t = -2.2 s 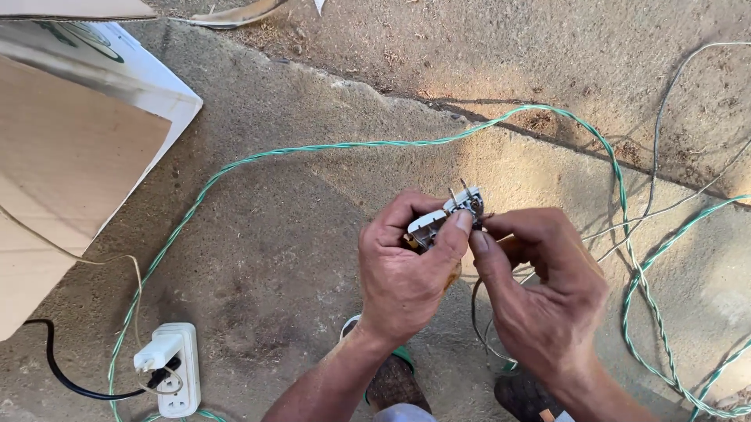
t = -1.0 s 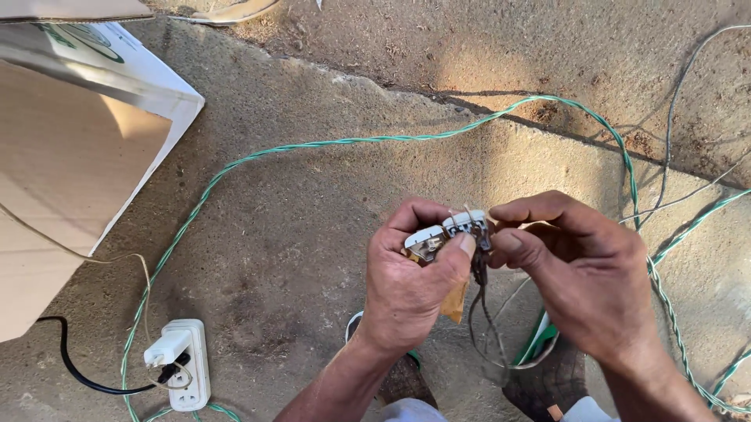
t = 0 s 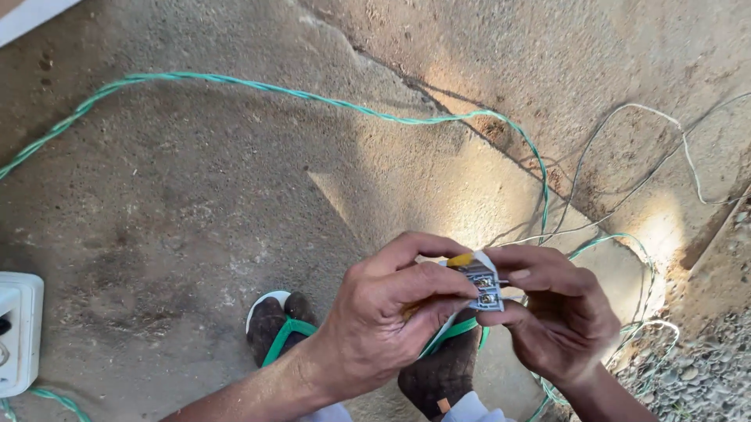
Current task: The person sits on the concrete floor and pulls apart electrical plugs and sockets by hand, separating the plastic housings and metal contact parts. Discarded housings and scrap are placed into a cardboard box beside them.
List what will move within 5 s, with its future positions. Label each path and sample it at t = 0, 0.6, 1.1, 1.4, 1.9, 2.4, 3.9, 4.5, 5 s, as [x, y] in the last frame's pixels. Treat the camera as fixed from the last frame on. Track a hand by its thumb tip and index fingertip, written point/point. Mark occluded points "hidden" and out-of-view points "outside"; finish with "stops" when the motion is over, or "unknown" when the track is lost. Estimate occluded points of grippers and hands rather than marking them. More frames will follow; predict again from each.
white two-pin plug with yellow tape: [475, 282] [481, 304] [484, 306] [484, 306] [483, 306] [483, 302] [471, 290] [477, 294] [482, 299]
left hand: [464, 306]/[465, 280] [470, 327]/[475, 309] [456, 329]/[472, 316] [450, 333]/[465, 311] [451, 331]/[468, 316] [444, 329]/[466, 310] [459, 306]/[458, 295] [454, 319]/[477, 297] [455, 326]/[463, 297]
right hand: [487, 318]/[525, 276] [498, 331]/[541, 294] [502, 335]/[545, 299] [500, 333]/[544, 295] [500, 334]/[540, 298] [502, 329]/[539, 287] [485, 325]/[514, 292] [498, 326]/[525, 283] [493, 338]/[529, 294]

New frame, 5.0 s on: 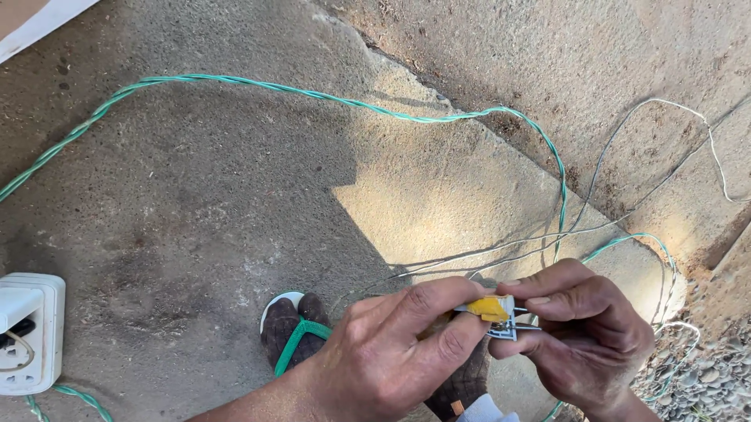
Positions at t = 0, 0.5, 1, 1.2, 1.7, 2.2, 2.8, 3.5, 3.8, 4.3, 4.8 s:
white two-pin plug with yellow tape: [492, 313] [487, 313] [476, 310] [468, 300] [470, 277] [458, 271] [461, 280] [461, 288] [457, 289] [446, 278] [446, 275]
left hand: [465, 342]/[474, 313] [465, 351]/[473, 327] [449, 336]/[472, 329] [450, 332]/[469, 322] [451, 317]/[477, 288] [461, 293]/[442, 262] [460, 304]/[456, 275] [459, 311]/[452, 285] [451, 308]/[447, 286] [451, 299]/[440, 276] [458, 292]/[455, 250]
right hand: [501, 350]/[539, 307] [498, 346]/[533, 307] [492, 338]/[519, 300] [486, 328]/[507, 293] [493, 292]/[492, 246] [488, 297]/[495, 258] [481, 292]/[475, 252] [481, 284]/[476, 263] [475, 290]/[485, 261] [484, 285]/[473, 263] [481, 289]/[480, 262]

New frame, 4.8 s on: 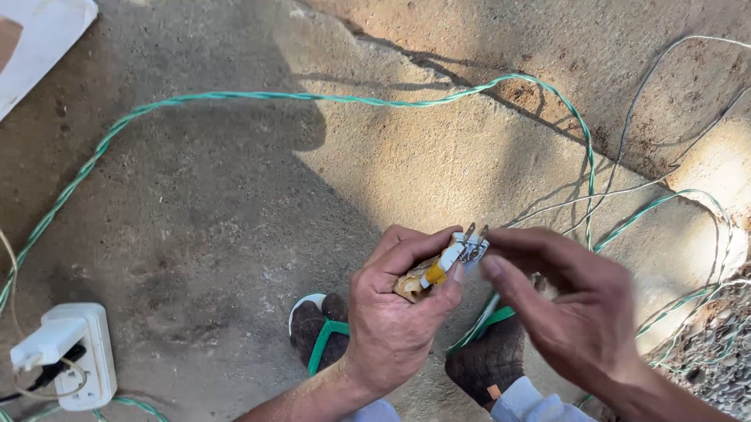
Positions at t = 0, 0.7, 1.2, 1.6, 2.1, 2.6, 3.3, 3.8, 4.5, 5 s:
white two-pin plug with yellow tape: [451, 260] [449, 261] [445, 252] [446, 250] [446, 252] [445, 260] [442, 268] [441, 260] [435, 255] [433, 246]
left hand: [464, 277]/[458, 233] [462, 279]/[462, 240] [455, 271]/[457, 245] [459, 269]/[458, 235] [458, 269]/[455, 230] [448, 277]/[449, 242] [447, 282]/[449, 256] [447, 278]/[447, 246] [438, 269]/[428, 230] [440, 264]/[441, 245]
right hand: [492, 271]/[490, 243] [491, 268]/[493, 265] [492, 280]/[498, 268] [510, 275]/[511, 271] [483, 259]/[468, 288] [480, 259]/[462, 297] [465, 269]/[465, 292] [474, 282]/[494, 279] [471, 278]/[456, 235] [461, 274]/[455, 225]

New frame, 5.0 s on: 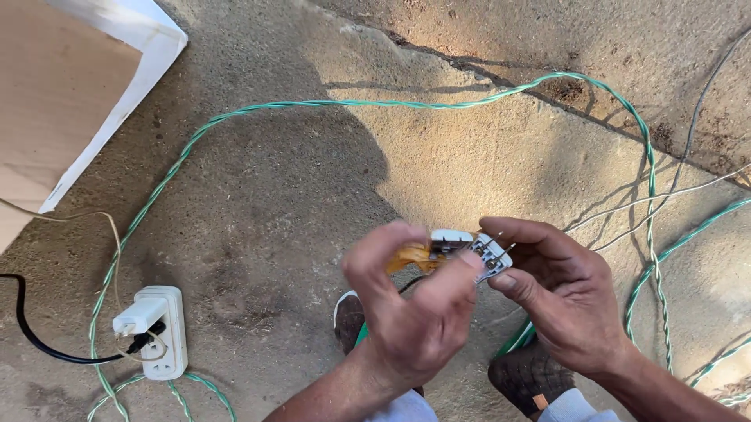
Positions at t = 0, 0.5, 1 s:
white two-pin plug with yellow tape: [467, 252] [482, 258] [485, 268]
left hand: [471, 269]/[467, 250] [474, 285]/[480, 268] [476, 289]/[477, 272]
right hand: [499, 280]/[493, 232] [505, 283]/[498, 255] [501, 291]/[494, 262]

